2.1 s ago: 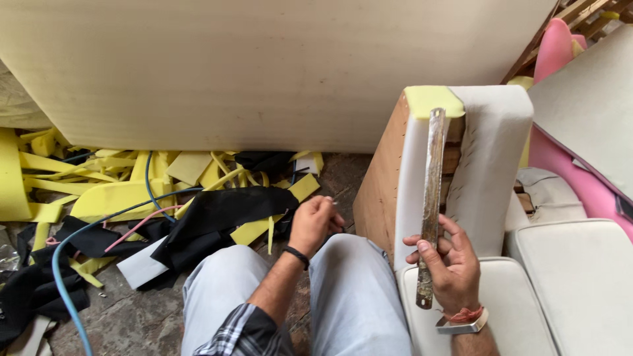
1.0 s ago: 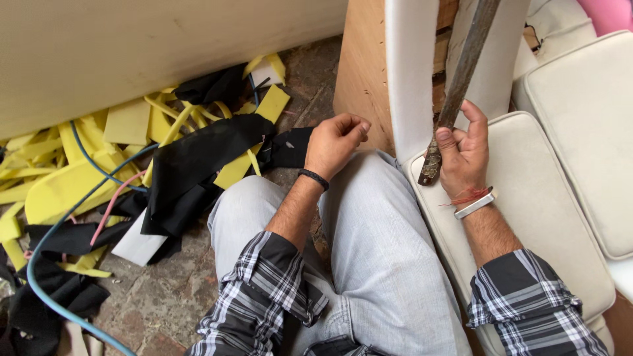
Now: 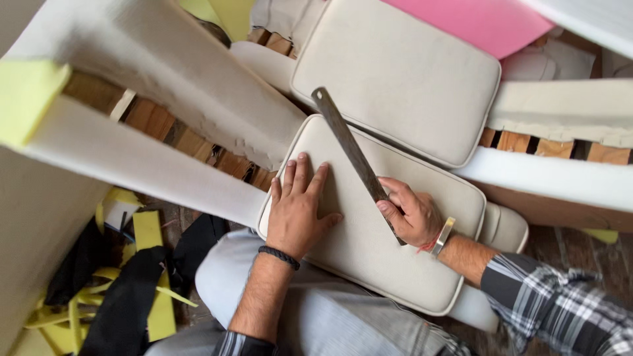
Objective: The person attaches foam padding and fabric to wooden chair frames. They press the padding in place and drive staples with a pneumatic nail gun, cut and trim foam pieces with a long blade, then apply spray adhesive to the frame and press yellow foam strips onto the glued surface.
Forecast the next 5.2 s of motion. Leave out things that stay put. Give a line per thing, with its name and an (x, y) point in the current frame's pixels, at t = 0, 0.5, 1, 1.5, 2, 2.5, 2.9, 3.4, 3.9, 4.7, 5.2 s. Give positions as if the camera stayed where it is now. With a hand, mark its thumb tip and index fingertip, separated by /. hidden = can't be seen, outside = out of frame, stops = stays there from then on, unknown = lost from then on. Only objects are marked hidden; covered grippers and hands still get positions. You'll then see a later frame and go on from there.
long metal blade: (356, 160) (350, 183) outside (581, 151) (551, 157) (545, 162) (582, 165) (617, 166) outside outside (537, 159)
left hand: (335, 219)/(323, 159) (328, 263)/(313, 229) (416, 337)/(395, 313) (531, 203)/(473, 184) (549, 211)/(478, 182) (550, 210)/(477, 180) (548, 208)/(476, 180) (542, 211)/(472, 182) (539, 210)/(470, 182) (541, 182)/(530, 178) (494, 205)/(468, 186)
right hand: (382, 201)/(384, 175) (369, 221)/(372, 202) outside outside/(605, 161) (631, 183)/(584, 172) (627, 187)/(578, 178) outside/(613, 176) outside outside outside (596, 183)/(555, 173)

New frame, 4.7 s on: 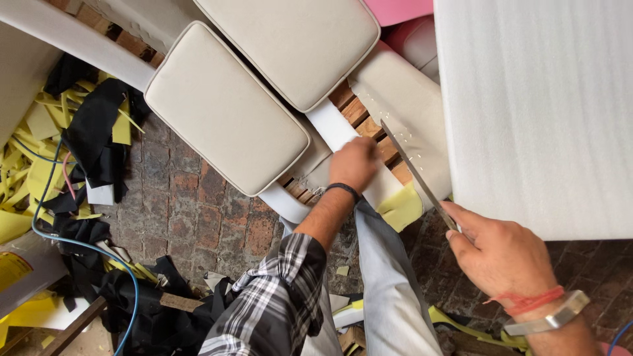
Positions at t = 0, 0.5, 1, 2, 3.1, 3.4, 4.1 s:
long metal blade: (421, 181) (355, 137) (356, 140) (388, 137) stops
left hand: (371, 157)/(373, 151) (348, 159)/(346, 137) (350, 159)/(348, 136) (357, 145)/(341, 128) (331, 111)/(334, 104) (320, 102)/(321, 103) (333, 140)/(352, 122)
right hand: (450, 233)/(443, 208) (375, 172)/(366, 154) (380, 172)/(372, 162) (405, 173)/(402, 149) (406, 169)/(405, 146) (405, 172)/(403, 149) (404, 172)/(400, 149)

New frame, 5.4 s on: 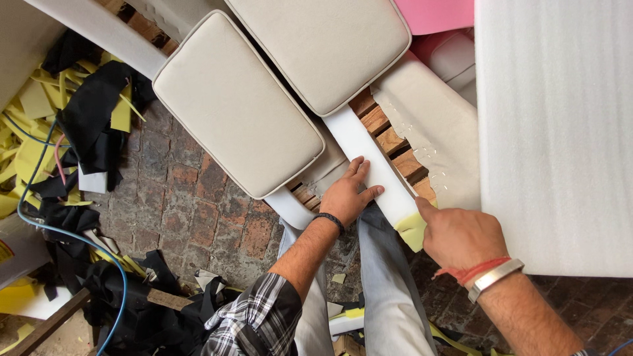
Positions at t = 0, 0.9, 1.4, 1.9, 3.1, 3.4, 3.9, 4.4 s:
long metal blade: (408, 186) (444, 201) (396, 180) (404, 183) (420, 206) (417, 200) (427, 168) (432, 151)
left hand: (383, 189)/(367, 162) (381, 189)/(365, 161) (381, 189)/(363, 161) (381, 189)/(364, 161) (380, 192)/(364, 163) (381, 192)/(365, 163) (383, 183)/(370, 160) (393, 168)/(387, 165)
right hand: (435, 223)/(422, 199) (472, 248)/(464, 221) (427, 218)/(413, 197) (435, 221)/(422, 201) (451, 247)/(437, 225) (447, 238)/(434, 218) (443, 207)/(442, 180) (449, 195)/(451, 166)

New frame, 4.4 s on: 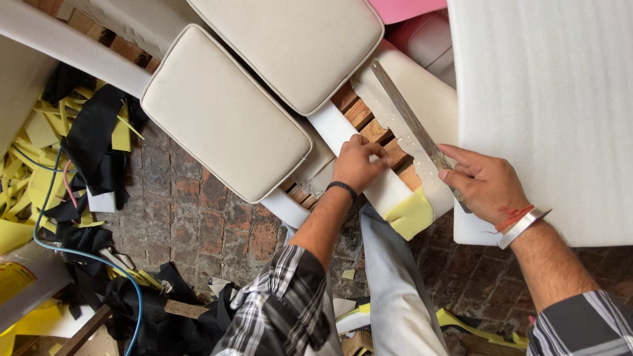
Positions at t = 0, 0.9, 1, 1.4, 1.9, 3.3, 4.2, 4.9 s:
long metal blade: (419, 133) (435, 127) (434, 127) (433, 132) (460, 136) (409, 288) (412, 299) outside
left hand: (385, 156)/(379, 153) (382, 202)/(373, 194) (387, 218)/(374, 196) (384, 216)/(400, 179) (387, 216)/(402, 180) (380, 195)/(373, 185) (379, 209)/(379, 204) (347, 277)/(354, 261)
right hand: (441, 175)/(441, 146) (447, 169)/(443, 143) (447, 168)/(443, 142) (446, 167)/(441, 142) (452, 177)/(455, 148) (366, 296)/(385, 276) (368, 304)/(386, 283) outside/(410, 354)

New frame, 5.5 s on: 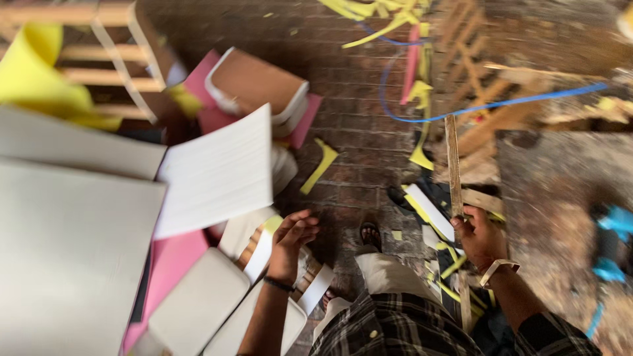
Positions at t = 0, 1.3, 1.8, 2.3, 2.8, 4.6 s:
long metal blade: (456, 188) (573, 177) stops
metal spray gun with blue hose: hidden outside outside (442, 75) (321, 195) (320, 200)
left hand: (300, 223)/(308, 215) (439, 123)/(441, 128) (442, 131)/(444, 134) (375, 149)/(380, 148) (281, 258)/(287, 252) (304, 252)/(308, 253)
right hand: (452, 221)/(465, 210) (613, 79)/outside (579, 74)/(581, 73) (435, 114)/(436, 103) (339, 229)/(341, 207) (337, 226)/(337, 212)

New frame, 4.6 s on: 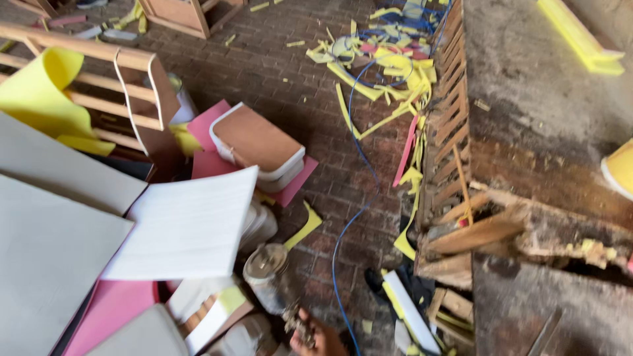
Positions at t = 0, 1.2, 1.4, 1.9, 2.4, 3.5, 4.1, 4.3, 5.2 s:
metal spray gun with blue hose: (280, 294) (275, 298) (266, 296) (265, 304) (264, 302) (253, 302) (257, 306) (259, 306) (269, 304)
left hand: (252, 346)/(257, 346) outside outside (247, 306)/(231, 292) (240, 292)/(232, 278) (237, 288)/(233, 285) (237, 289)/(234, 286) (238, 290)/(234, 287) (245, 299)/(235, 288)
right hand: (291, 332)/(297, 312) (270, 339)/(269, 331) (261, 333)/(260, 322) (256, 339)/(261, 319) (256, 336)/(263, 314) (248, 334)/(251, 318) (250, 336)/(254, 320) (253, 336)/(256, 321) (260, 335)/(262, 319)

